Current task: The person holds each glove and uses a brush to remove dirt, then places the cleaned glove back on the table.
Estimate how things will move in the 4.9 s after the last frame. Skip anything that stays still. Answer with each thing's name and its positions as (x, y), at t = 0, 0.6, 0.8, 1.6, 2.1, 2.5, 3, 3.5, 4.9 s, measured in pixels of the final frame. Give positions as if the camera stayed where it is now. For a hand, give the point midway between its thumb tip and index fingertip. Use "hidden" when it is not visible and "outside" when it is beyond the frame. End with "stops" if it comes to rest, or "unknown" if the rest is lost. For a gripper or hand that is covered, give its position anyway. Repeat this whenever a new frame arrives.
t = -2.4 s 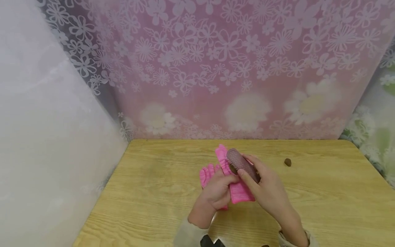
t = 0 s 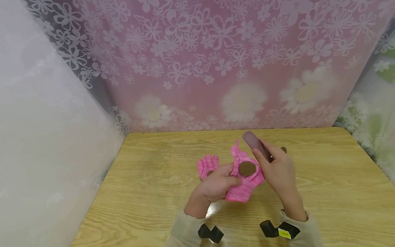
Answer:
mauve scrubbing brush: (257, 146) (236, 159) (234, 160) (263, 146) (245, 154) (239, 158) (247, 149) (267, 144) (261, 146)
pink knit glove: (244, 178) (231, 173) (232, 173) (240, 175) (233, 169) (234, 173) (237, 169) (238, 173) (240, 172)
large brown dirt patch: (247, 169) hidden hidden (241, 162) (231, 157) (234, 157) (237, 157) (240, 161) (241, 160)
left hand: (250, 176) (240, 161) (242, 162) (246, 170) (241, 163) (243, 164) (244, 164) (243, 168) (246, 167)
right hand: (260, 145) (241, 157) (238, 158) (265, 145) (248, 153) (242, 157) (251, 151) (269, 144) (264, 147)

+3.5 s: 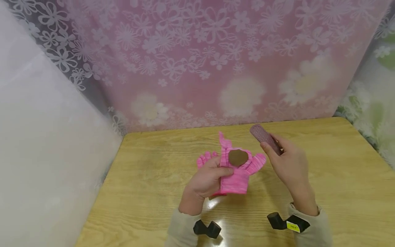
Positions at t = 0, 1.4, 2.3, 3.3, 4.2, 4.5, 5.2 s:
mauve scrubbing brush: (265, 139) (260, 142) (241, 146) (234, 155) (260, 138) (246, 146) (242, 146)
pink knit glove: (237, 171) (239, 169) (235, 167) (233, 170) (237, 164) (233, 164) (231, 161)
large brown dirt patch: (238, 158) (239, 157) (236, 154) hidden (236, 151) (231, 150) (229, 149)
left hand: (242, 165) (245, 164) (241, 159) (242, 157) (242, 159) (237, 156) (235, 153)
right hand: (268, 140) (262, 143) (245, 148) (241, 153) (264, 140) (249, 147) (246, 147)

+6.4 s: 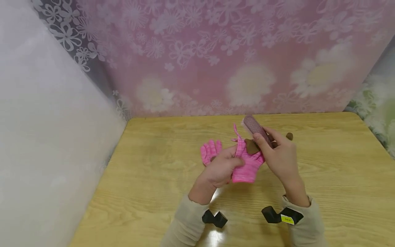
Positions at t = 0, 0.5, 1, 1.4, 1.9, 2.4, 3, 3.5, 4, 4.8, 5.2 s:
mauve scrubbing brush: (257, 131) (257, 131) (248, 137) (253, 133) (249, 136) (251, 135) (256, 133) (253, 133) (249, 136) (258, 130) (247, 138)
pink knit glove: (248, 160) (242, 154) (238, 149) (239, 148) (233, 144) (232, 145) (231, 144) (238, 146) (232, 145) (237, 148) (222, 143)
large brown dirt patch: (251, 146) (244, 140) (242, 137) (241, 134) (236, 134) (236, 133) (231, 132) (241, 136) (234, 134) (240, 136) (226, 130)
left hand: (253, 153) (246, 146) (243, 140) (243, 140) (240, 139) (240, 141) (237, 138) (244, 143) (238, 140) (242, 145) (230, 138)
right hand: (260, 132) (260, 133) (252, 138) (257, 134) (252, 137) (254, 135) (257, 133) (257, 133) (254, 135) (260, 131) (250, 139)

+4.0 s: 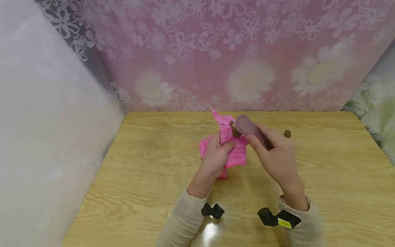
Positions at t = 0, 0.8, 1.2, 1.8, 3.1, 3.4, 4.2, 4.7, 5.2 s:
mauve scrubbing brush: (251, 131) (260, 126) (248, 133) (244, 133) (250, 136) (250, 131) (258, 130) (253, 129) (276, 126)
pink knit glove: (233, 141) (238, 144) (222, 138) (226, 140) (219, 137) (232, 142) (228, 139) (236, 140) (259, 144)
large brown dirt patch: (235, 129) (241, 132) (227, 125) hidden (226, 126) (238, 135) (233, 126) (242, 130) (266, 129)
left hand: (239, 135) (243, 140) (231, 133) (235, 135) (224, 129) (236, 134) (234, 134) (241, 134) (263, 140)
right hand: (256, 130) (262, 126) (252, 134) (249, 135) (254, 136) (255, 131) (260, 130) (258, 128) (279, 128)

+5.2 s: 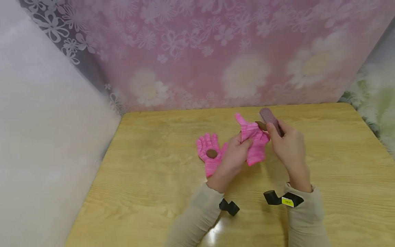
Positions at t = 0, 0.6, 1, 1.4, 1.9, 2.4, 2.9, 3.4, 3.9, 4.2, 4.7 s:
mauve scrubbing brush: (271, 121) (294, 134) (299, 131) (298, 126) (293, 123) (285, 122) (284, 123) (278, 123) (243, 128) (235, 131) (239, 134)
pink knit glove: (254, 141) (268, 151) (250, 141) (248, 151) (245, 158) stops
pink knit glove: (212, 155) (212, 155) (212, 155) (212, 155) (212, 155) (212, 155) (208, 154) (204, 142) (213, 137) (218, 141) (208, 137)
large brown dirt patch: (261, 126) (268, 134) (256, 125) (260, 131) stops
round brown dirt patch: (212, 154) (212, 154) (212, 154) (212, 154) (212, 154) (212, 154) (208, 149) (206, 134) (219, 127) (218, 126) (216, 125)
left hand: (258, 136) (273, 148) (251, 136) (242, 146) (224, 134) (206, 157) (210, 146) (206, 133) (218, 129) (223, 128) (212, 125)
right hand: (274, 124) (300, 135) (304, 132) (302, 127) (298, 124) (289, 123) (289, 123) (283, 122) (246, 126) (239, 130) (242, 133)

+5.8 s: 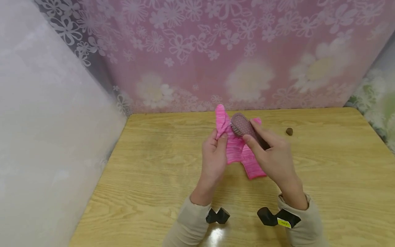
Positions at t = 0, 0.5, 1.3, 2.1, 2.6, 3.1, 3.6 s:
mauve scrubbing brush: (248, 130) (260, 125) (254, 125) (245, 131) (255, 128) (258, 130) (251, 132)
pink knit glove: (233, 139) (237, 140) (236, 139) (226, 136) (237, 143) (237, 145) (239, 147)
round brown dirt patch: (240, 130) (240, 130) (243, 127) (228, 125) (243, 134) (240, 134) hidden
left hand: (232, 131) (234, 130) (235, 130) (228, 129) (240, 137) (239, 138) (244, 140)
right hand: (251, 130) (262, 123) (259, 124) (250, 131) (258, 127) (260, 130) (255, 132)

